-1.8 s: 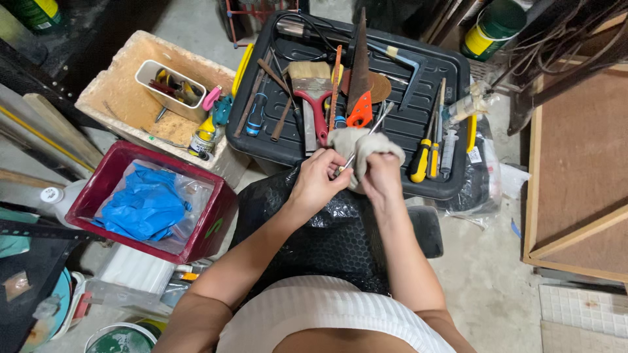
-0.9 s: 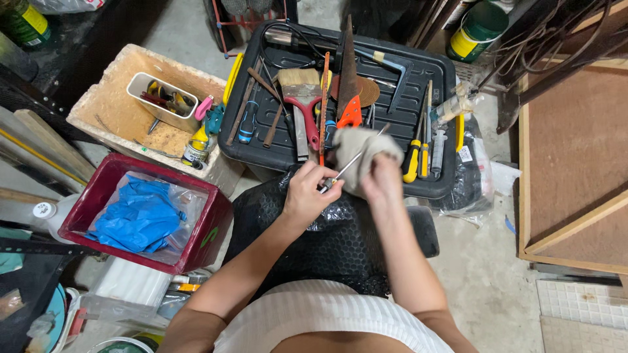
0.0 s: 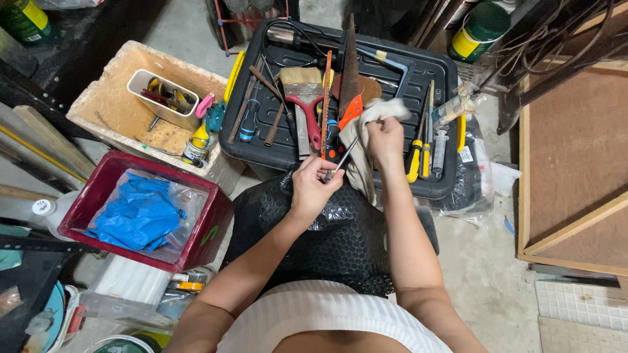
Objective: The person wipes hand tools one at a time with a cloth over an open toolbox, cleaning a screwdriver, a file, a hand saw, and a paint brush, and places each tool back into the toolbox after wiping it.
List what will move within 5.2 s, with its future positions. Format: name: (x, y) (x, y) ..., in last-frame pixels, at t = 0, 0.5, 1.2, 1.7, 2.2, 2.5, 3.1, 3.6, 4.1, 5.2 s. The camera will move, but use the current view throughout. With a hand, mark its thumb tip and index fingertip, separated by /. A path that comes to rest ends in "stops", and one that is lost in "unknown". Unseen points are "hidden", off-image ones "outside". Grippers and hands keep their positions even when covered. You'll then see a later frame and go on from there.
off-white cloth rag: (363, 137) (349, 136) (349, 135) (348, 141) (356, 143) (345, 153) (339, 152) (339, 168) (341, 186) (338, 176)
thin screwdriver with yellow cap: (346, 155) (341, 160) (351, 151) (349, 144) (366, 134) (366, 126) (354, 117) (326, 130) (328, 133) (317, 111)
left hand: (342, 172)/(335, 167) (341, 168)/(334, 164) (339, 159)/(343, 159) (325, 155)/(331, 159) (343, 162)/(337, 157) (335, 155)/(336, 156) (335, 152)/(332, 154) (333, 135)/(329, 140) (334, 139)/(335, 141) (325, 113)/(322, 124)
right hand: (369, 119)/(369, 117) (357, 136)/(368, 125) (362, 125)/(376, 121) (369, 131)/(362, 126) (372, 128)/(367, 124) (349, 159)/(351, 142) (339, 165)/(345, 136) (344, 168)/(341, 144) (359, 163)/(343, 154) (354, 153)/(352, 143)

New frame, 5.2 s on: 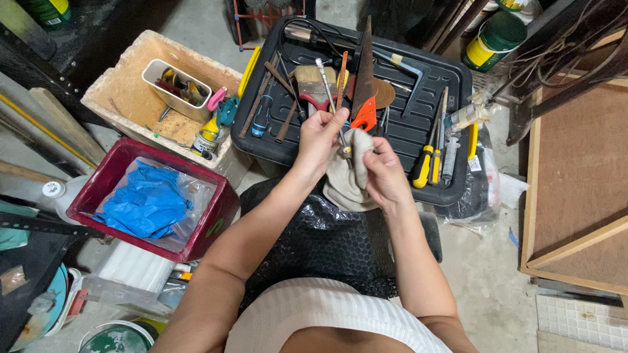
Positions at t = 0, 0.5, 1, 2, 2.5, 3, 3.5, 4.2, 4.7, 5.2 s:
off-white cloth rag: (349, 175) (355, 160) (350, 180) (348, 186) (345, 189) (353, 183) (350, 182) (377, 152) (374, 166) (380, 162)
thin screwdriver with yellow cap: (334, 108) (335, 110) (338, 115) (347, 128) (356, 130) (359, 136) (355, 123) (410, 125) (390, 133) (416, 137)
left hand: (342, 111)/(338, 122) (346, 117)/(343, 127) (339, 113)/(341, 120) (352, 128)/(352, 135) (361, 131)/(358, 136) (362, 140)/(363, 143) (356, 135)/(359, 137) (373, 168)/(371, 151) (350, 164)/(353, 156) (366, 160)/(361, 156)
right hand: (367, 152)/(366, 143) (353, 163)/(363, 145) (369, 162)/(366, 155) (368, 167)/(358, 154) (371, 167)/(357, 156) (367, 161)/(373, 158) (360, 165)/(366, 157) (387, 143)/(399, 143) (399, 139)/(402, 140) (391, 150)/(406, 151)

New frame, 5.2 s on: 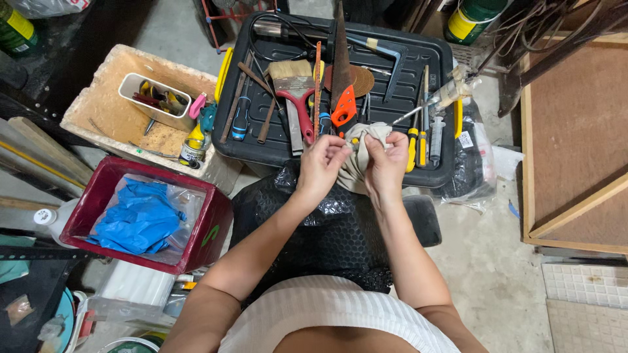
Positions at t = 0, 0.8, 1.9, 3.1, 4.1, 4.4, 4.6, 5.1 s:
off-white cloth rag: (361, 152) (363, 147) (359, 148) (369, 158) (390, 173) (380, 168) (374, 162) (371, 159)
thin screwdriver with yellow cap: (394, 123) (377, 120) (372, 118) (342, 129) (402, 113) (406, 125) stops
large blue and black screwdriver: (243, 101) (243, 101) (243, 101) (243, 101) (243, 101) (244, 103) (244, 105) (246, 119)
left hand: (347, 152)/(342, 148) (342, 159)/(340, 146) (345, 160)/(339, 152) (323, 157)/(318, 154) (390, 140)/(393, 133) (264, 118)/(250, 101) (253, 133)/(234, 118) (243, 136)/(239, 147)
right hand: (371, 138)/(386, 138) (381, 120)/(387, 122) (367, 131)/(383, 127) (388, 136)/(377, 129) (414, 167)/(402, 154) (408, 159)/(394, 145) (397, 152)/(383, 140) (393, 148)/(378, 137)

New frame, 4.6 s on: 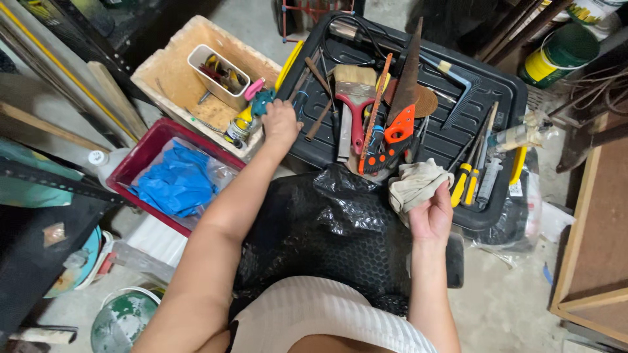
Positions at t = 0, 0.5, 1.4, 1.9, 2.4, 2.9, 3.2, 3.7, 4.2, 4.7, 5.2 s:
off-white cloth rag: (417, 185) (415, 182) (400, 162) (444, 142) (400, 159) (444, 139) (390, 150) (397, 163) (402, 165) (404, 158) (409, 159)
large blue and black screwdriver: (299, 97) (298, 111) (400, 163) (403, 178) (407, 160) (413, 175) (411, 150) (413, 148) (416, 138) (426, 133) (442, 138)
left hand: (301, 127)/(287, 108) (290, 127)/(284, 137) (356, 210)/(359, 187) (352, 224)/(352, 198) (365, 204)/(365, 180) (359, 199)/(376, 209) (369, 199)/(374, 191) (379, 198)/(372, 171) (365, 171)/(378, 173) (388, 186)/(382, 158) (396, 194)/(390, 160)
right hand: (445, 182)/(432, 165) (442, 177)/(428, 161) (411, 156)/(425, 154) (479, 124)/(473, 116) (410, 153)/(425, 152) (490, 121)/(479, 111) (419, 147)/(416, 134) (409, 164)/(417, 156) (403, 166)/(410, 161) (405, 160)/(413, 152) (428, 160)/(430, 162)

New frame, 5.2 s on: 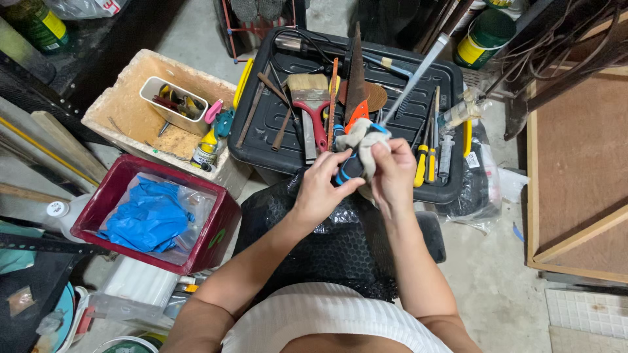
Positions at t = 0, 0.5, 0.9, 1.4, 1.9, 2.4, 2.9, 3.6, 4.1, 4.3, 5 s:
off-white cloth rag: (363, 147) (357, 155) (353, 159) (355, 180) (359, 167) (346, 187) (363, 164) (367, 161) (368, 175) (392, 149) (377, 150)
large blue and black screwdriver: (385, 122) (368, 117) (346, 120) (347, 122) (344, 119) (344, 120) (361, 129) (358, 128) (369, 136) (386, 124) (387, 131)
left hand: (357, 181)/(346, 151) (348, 169)/(341, 163) (352, 140)/(349, 129) (342, 128)/(354, 124) (356, 134)/(332, 104) (345, 134)/(339, 109) (362, 145)/(338, 112) (361, 144)/(335, 122) (363, 147)/(345, 121) (370, 181)/(353, 161) (363, 190)/(360, 157)
right hand: (379, 145)/(382, 147) (362, 159)/(371, 154) (349, 170)/(359, 165) (361, 174)/(353, 153) (362, 165)/(367, 151) (366, 158)/(346, 150) (363, 164)/(369, 154) (360, 162)/(367, 153) (377, 156)/(365, 149) (388, 145)/(388, 142) (378, 146)/(393, 144)

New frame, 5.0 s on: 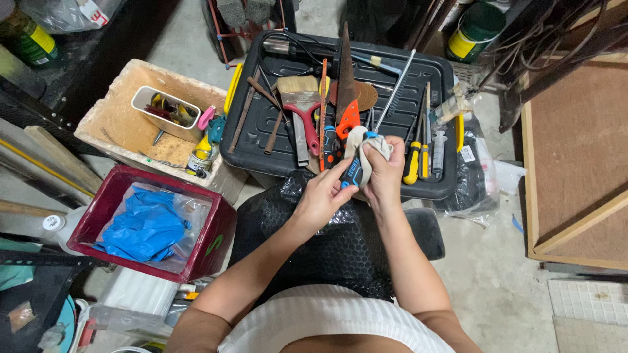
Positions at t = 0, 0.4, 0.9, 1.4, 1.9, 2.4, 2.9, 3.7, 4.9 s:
off-white cloth rag: (367, 149) (371, 145) (370, 146) (362, 155) (382, 141) (360, 148) (398, 135) (355, 157) (353, 162)
large blue and black screwdriver: (375, 129) (366, 125) (331, 133) (339, 120) (364, 138) (366, 146) (353, 175) (348, 130) (356, 137)
left hand: (355, 190)/(349, 157) (361, 175)/(353, 151) (330, 147)/(342, 150) (345, 164)/(349, 148) (356, 188)/(354, 162) (347, 201)/(342, 171) (325, 215)/(327, 191) (339, 180)/(319, 156) (318, 160)/(334, 180)
right hand: (368, 145)/(383, 142) (367, 137)/(377, 139) (369, 159)/(376, 143) (351, 164)/(367, 158) (377, 137)/(384, 136) (371, 137)/(380, 137) (434, 102)/(426, 100) (346, 155)/(347, 136) (340, 165)/(347, 137)

